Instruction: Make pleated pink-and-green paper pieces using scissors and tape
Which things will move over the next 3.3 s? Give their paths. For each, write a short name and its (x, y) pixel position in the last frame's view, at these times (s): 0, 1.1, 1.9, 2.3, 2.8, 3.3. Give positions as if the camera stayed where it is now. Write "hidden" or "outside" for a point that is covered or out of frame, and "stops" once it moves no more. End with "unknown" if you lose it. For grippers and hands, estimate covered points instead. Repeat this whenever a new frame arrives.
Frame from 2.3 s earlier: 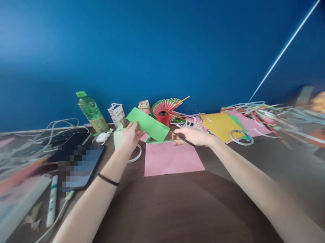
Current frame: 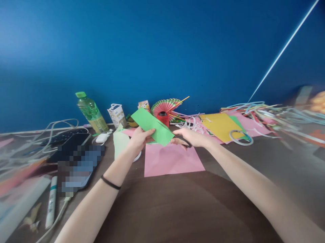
green paper sheet: (152, 127) (155, 130) (158, 132) (158, 133) (158, 133) (157, 137)

